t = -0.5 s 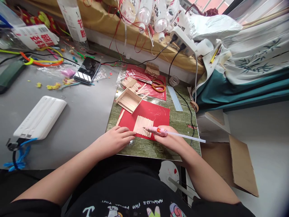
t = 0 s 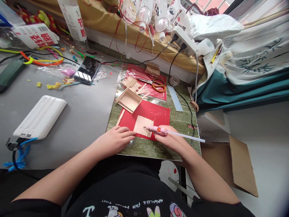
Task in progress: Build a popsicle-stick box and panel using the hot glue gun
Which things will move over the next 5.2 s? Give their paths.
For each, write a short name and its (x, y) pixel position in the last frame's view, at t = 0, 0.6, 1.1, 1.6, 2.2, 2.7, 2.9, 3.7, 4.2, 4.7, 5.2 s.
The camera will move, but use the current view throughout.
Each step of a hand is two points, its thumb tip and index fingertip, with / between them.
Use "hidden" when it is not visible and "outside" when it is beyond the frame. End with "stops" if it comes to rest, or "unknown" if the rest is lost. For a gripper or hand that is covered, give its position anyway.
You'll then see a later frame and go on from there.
pink hot glue gun: (158, 131) (161, 129) (163, 129) (166, 127) (169, 126) (167, 129) (166, 128) (163, 125) (154, 118) stops
left hand: (129, 141)/(136, 138) (128, 141)/(136, 138) (129, 141)/(136, 138) (129, 141)/(136, 139) (128, 141)/(136, 139) (130, 140)/(135, 132) (133, 139)/(136, 128) (131, 129)/(133, 125) (130, 127)/(134, 123) stops
right hand: (157, 135)/(160, 138) (159, 134)/(158, 135) (161, 133)/(166, 136) (165, 133)/(161, 133) (164, 130)/(160, 124) (160, 128)/(159, 126) (160, 129)/(158, 125) (156, 128)/(152, 122) (149, 122)/(144, 117) stops

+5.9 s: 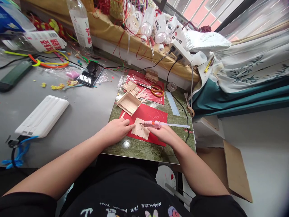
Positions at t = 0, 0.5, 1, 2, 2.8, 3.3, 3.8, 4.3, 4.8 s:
pink hot glue gun: (153, 124) (155, 127) (156, 130) (157, 131) (158, 132) (159, 134) (159, 135) (160, 137) (162, 139)
right hand: (149, 128)/(143, 123) (150, 131)/(144, 126) (151, 134)/(146, 129) (152, 133)/(146, 128) (152, 135)/(146, 130) (154, 137)/(148, 132) (155, 139)/(148, 133) (156, 141)/(149, 136) (157, 142)/(150, 137)

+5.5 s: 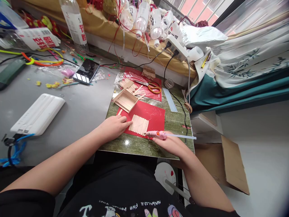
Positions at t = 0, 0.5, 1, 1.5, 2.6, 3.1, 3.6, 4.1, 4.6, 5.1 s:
pink hot glue gun: (158, 134) (162, 131) (160, 129) (160, 129) (144, 130) (143, 130) (143, 129) (144, 127) (145, 124) (145, 124)
left hand: (126, 127)/(132, 123) (126, 127)/(131, 123) (127, 127)/(131, 127) (128, 127)/(131, 127) (127, 134)/(130, 133) stops
right hand: (154, 139)/(147, 134) (155, 132)/(153, 130) (154, 129)/(151, 126) (153, 129)/(151, 130) (140, 133)/(138, 135) (140, 133)/(140, 137) (139, 132)/(134, 131) (138, 129)/(133, 127) (140, 127)/(134, 123) (140, 127)/(134, 123)

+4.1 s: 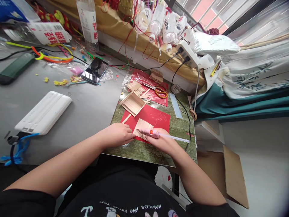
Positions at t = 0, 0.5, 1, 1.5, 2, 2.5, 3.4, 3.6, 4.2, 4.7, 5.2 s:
pink hot glue gun: (151, 133) (152, 130) (152, 130) (153, 127) (153, 125) (153, 125) (155, 138) (152, 138) stops
right hand: (145, 136)/(139, 132) (146, 133)/(141, 128) (147, 133)/(141, 128) (147, 130)/(144, 127) (148, 129)/(142, 123) (148, 127)/(144, 122) (150, 140)/(147, 140) (148, 141)/(151, 146) (147, 142)/(153, 144) stops

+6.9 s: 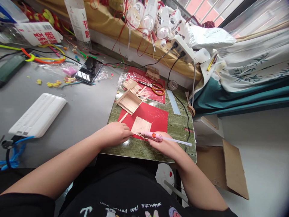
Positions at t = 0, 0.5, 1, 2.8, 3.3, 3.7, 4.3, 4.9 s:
pink hot glue gun: (154, 137) (156, 138) (157, 139) (158, 139) (160, 140) (161, 140) (162, 141) (168, 139)
right hand: (150, 140)/(155, 144) (152, 141)/(156, 145) (155, 143)/(149, 142) (156, 142)/(150, 142) (157, 143)/(149, 140) (159, 144)/(150, 138) (160, 144)/(152, 139) (161, 142)/(157, 136)

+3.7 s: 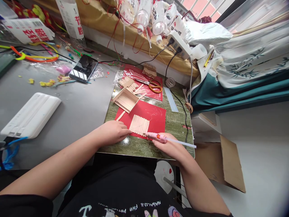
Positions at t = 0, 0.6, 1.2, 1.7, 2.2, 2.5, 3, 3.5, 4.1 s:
pink hot glue gun: (158, 137) (159, 138) (165, 136) (164, 131) (163, 131) (163, 131) (165, 129) (169, 128) (172, 130)
left hand: (127, 135)/(132, 133) (128, 135)/(131, 133) (127, 135)/(131, 133) (130, 131)/(130, 127) (131, 132)/(130, 129) (131, 132)/(130, 130) (129, 130)/(128, 129) (129, 130)/(128, 132) (130, 133)/(129, 133)
right hand: (156, 141)/(148, 136) (158, 142)/(149, 137) (158, 140)/(154, 133) (158, 130)/(155, 127) (158, 129)/(155, 126) (158, 129)/(155, 127) (160, 129)/(156, 127) (165, 129)/(160, 132) (169, 129)/(164, 131)

